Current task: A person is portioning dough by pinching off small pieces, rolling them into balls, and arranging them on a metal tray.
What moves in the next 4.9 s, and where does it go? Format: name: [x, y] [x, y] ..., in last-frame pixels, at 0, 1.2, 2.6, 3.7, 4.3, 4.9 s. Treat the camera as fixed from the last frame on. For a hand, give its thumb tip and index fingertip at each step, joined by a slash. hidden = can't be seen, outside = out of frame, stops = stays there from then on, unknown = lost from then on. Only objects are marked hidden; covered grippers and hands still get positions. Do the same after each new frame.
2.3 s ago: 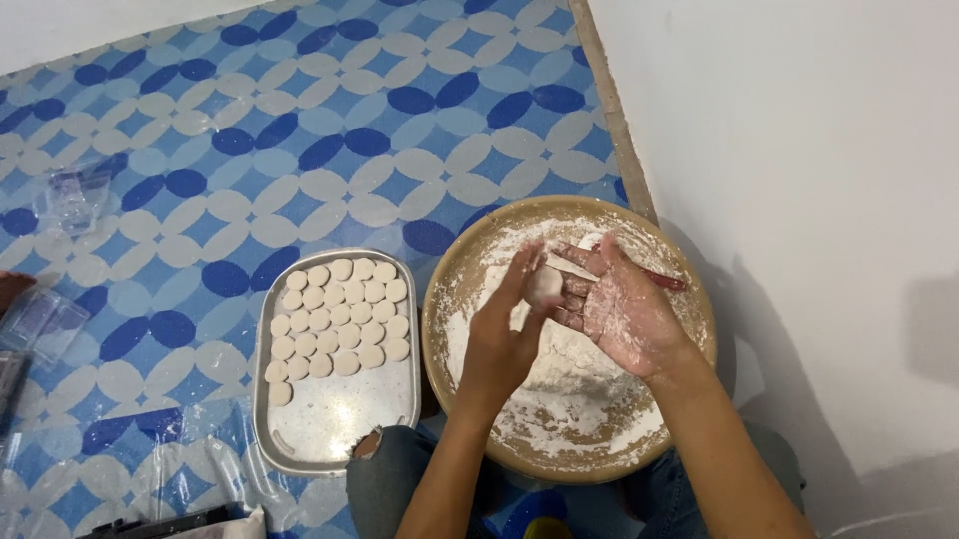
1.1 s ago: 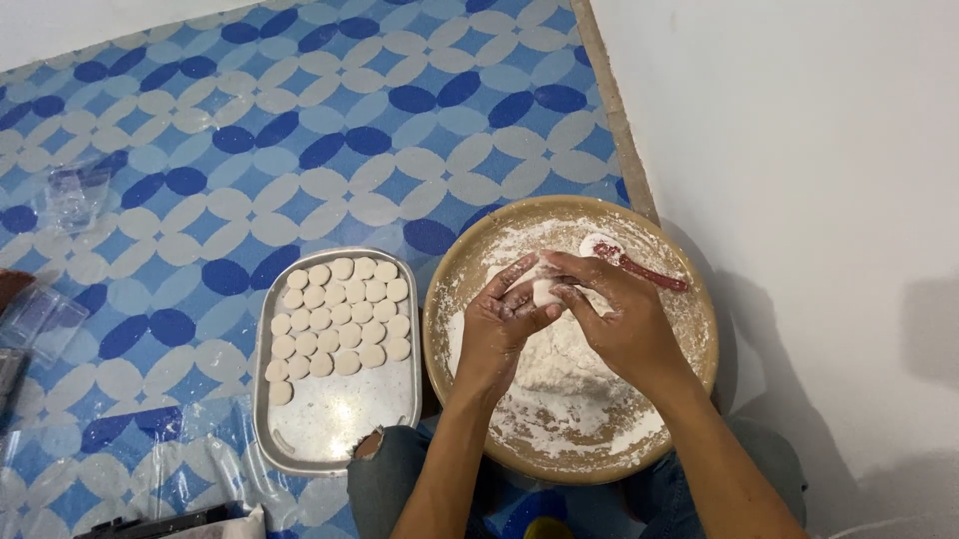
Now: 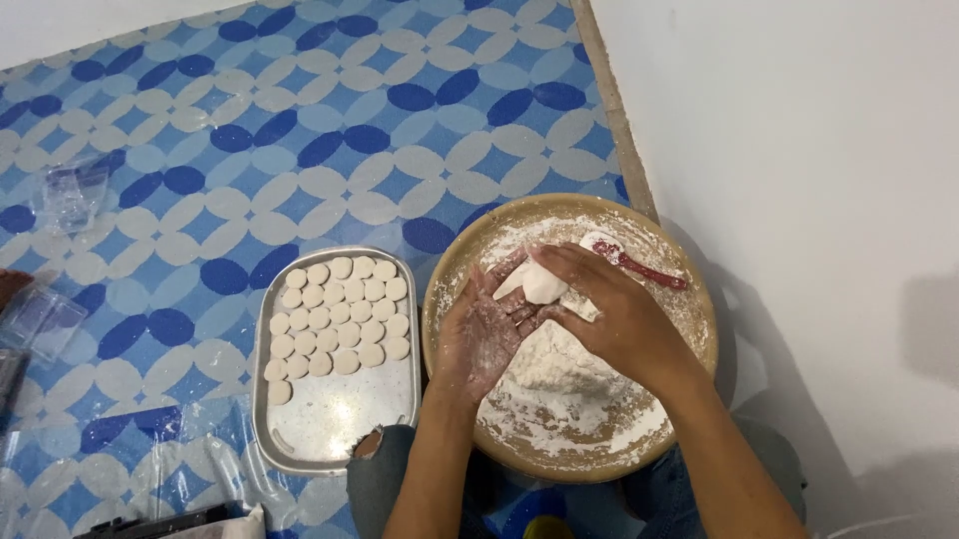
small white dough piece: [542, 283] [556, 284] [544, 280] [534, 304] [544, 302] [533, 306]
left hand: [461, 271]/[518, 256] [438, 265]/[523, 263] [545, 285]/[542, 268] [521, 303]/[527, 282] [535, 318]/[522, 254] [527, 311]/[517, 267]
right hand: [541, 318]/[534, 263] [567, 300]/[553, 288] [560, 279]/[560, 253] [534, 316]/[520, 251] [527, 337]/[524, 282] [516, 349]/[519, 280]

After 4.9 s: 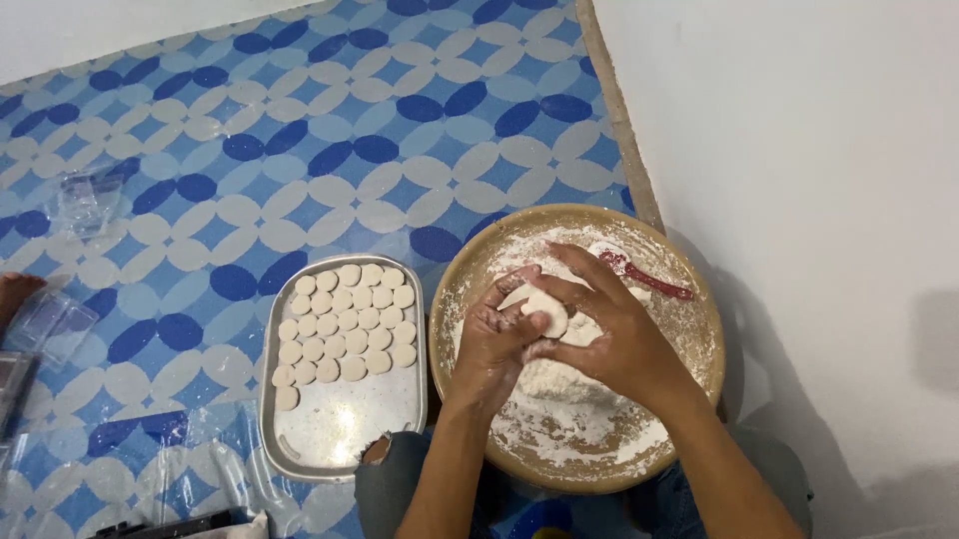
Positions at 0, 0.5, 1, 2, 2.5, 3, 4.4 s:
small white dough piece: [545, 314] [554, 322] [541, 315] [551, 320] [540, 301] [528, 303] [531, 305]
left hand: [540, 319]/[530, 275] [542, 319]/[520, 267] [533, 310]/[520, 269] [549, 328]/[528, 256] [557, 323]/[531, 269] [512, 290]/[516, 278] [535, 299]/[533, 272]
right hand: [529, 357]/[533, 288] [542, 375]/[540, 284] [538, 350]/[529, 291] [547, 336]/[533, 297] [556, 301]/[548, 258] [544, 301]/[547, 255] [578, 271]/[555, 245]

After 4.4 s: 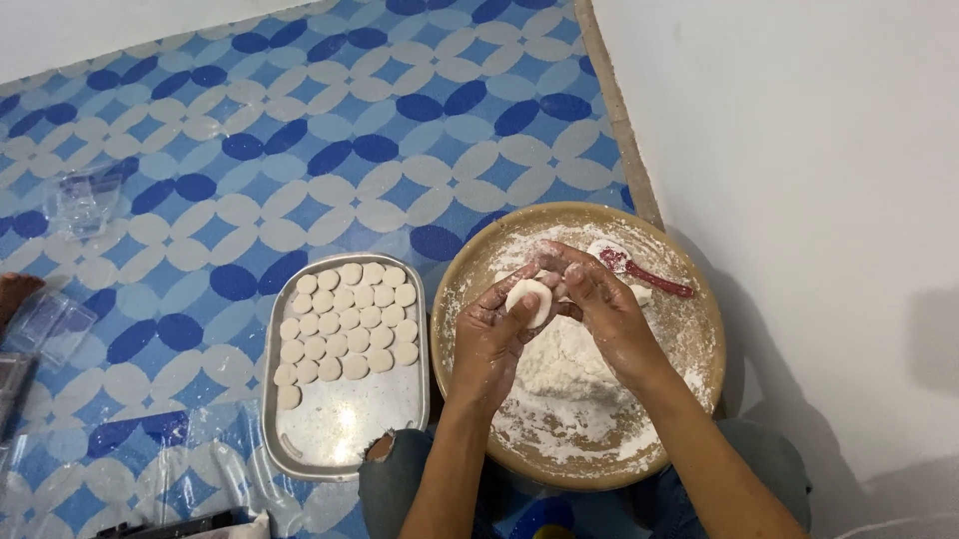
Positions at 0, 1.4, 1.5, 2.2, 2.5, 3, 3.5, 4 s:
small white dough piece: [529, 302] [551, 294] [549, 295] [553, 304] [541, 294] [553, 303] [543, 293] [537, 298]
left hand: [533, 297]/[530, 270] [547, 308]/[523, 276] [546, 306]/[523, 276] [557, 313]/[540, 291] [531, 301]/[522, 296] [548, 308]/[535, 284] [547, 302]/[530, 273] [521, 289]/[518, 271]
right hand: [576, 268]/[553, 243] [563, 292]/[556, 279] [564, 295]/[555, 276] [571, 301]/[574, 291] [553, 313]/[557, 273] [564, 298]/[565, 282] [561, 300]/[555, 265] [553, 310]/[543, 265]

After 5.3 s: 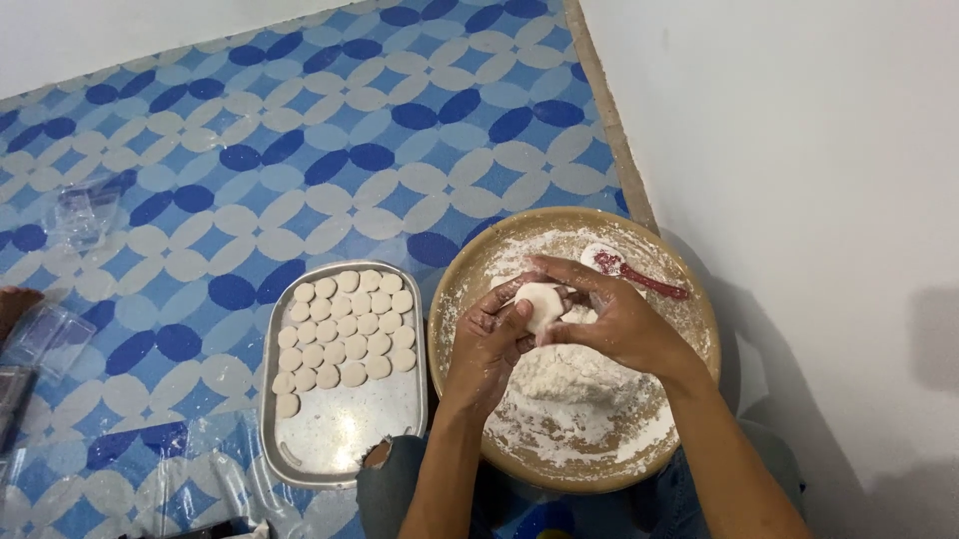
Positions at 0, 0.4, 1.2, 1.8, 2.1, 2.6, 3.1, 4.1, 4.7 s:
small white dough piece: [538, 307] [539, 308] [526, 302] [538, 300] [543, 291] [542, 279] [536, 274] [521, 285] [522, 275]
left hand: [523, 306]/[529, 283] [522, 301]/[528, 279] [524, 300]/[520, 284] [544, 306]/[524, 282] [550, 305]/[523, 276] [537, 282]/[519, 260] [524, 277]/[508, 260] [525, 287]/[522, 273] [501, 267]/[519, 265]
right hand: [540, 344]/[530, 270] [534, 347]/[525, 273] [541, 309]/[536, 273] [554, 297]/[546, 282] [557, 282]/[564, 256] [550, 272]/[559, 246] [556, 260]/[558, 251] [526, 313]/[523, 256] [533, 286]/[535, 242]

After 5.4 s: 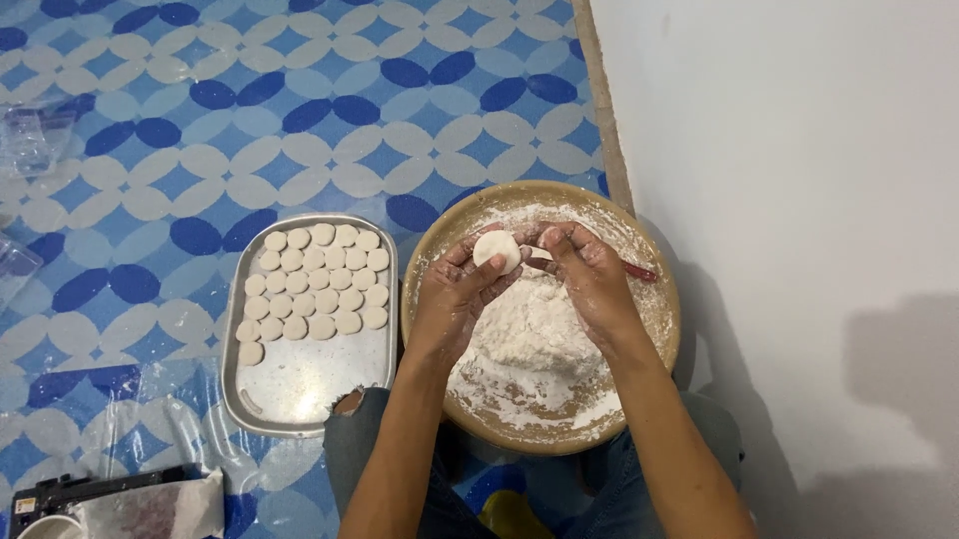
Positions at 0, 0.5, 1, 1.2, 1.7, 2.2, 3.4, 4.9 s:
small white dough piece: [496, 252] [492, 255] [500, 253] [499, 256] [517, 266] stops
left hand: [501, 258]/[496, 233] [493, 252]/[493, 235] [484, 241]/[497, 231] [488, 245]/[495, 233] [495, 252]/[512, 247] [501, 255]/[514, 247] [497, 254]/[516, 242] [515, 271]/[512, 236]
right hand: [556, 227]/[541, 243] [540, 245]/[545, 246] [562, 230]/[558, 269] [531, 266]/[543, 259] [511, 291]/[507, 235] [523, 275]/[520, 231] [547, 249]/[539, 218] [522, 251]/[535, 215]

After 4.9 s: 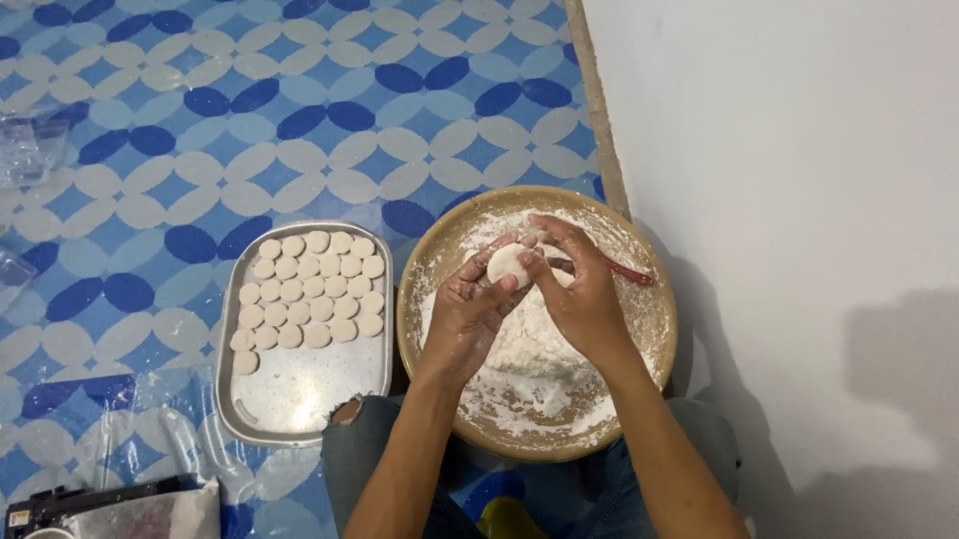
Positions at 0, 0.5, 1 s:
small white dough piece: [511, 266] [509, 266] [488, 261]
left hand: [511, 275]/[508, 241] [507, 273]/[507, 240] [498, 283]/[482, 239]
right hand: [518, 255]/[530, 220] [517, 263]/[519, 221] [508, 257]/[497, 230]

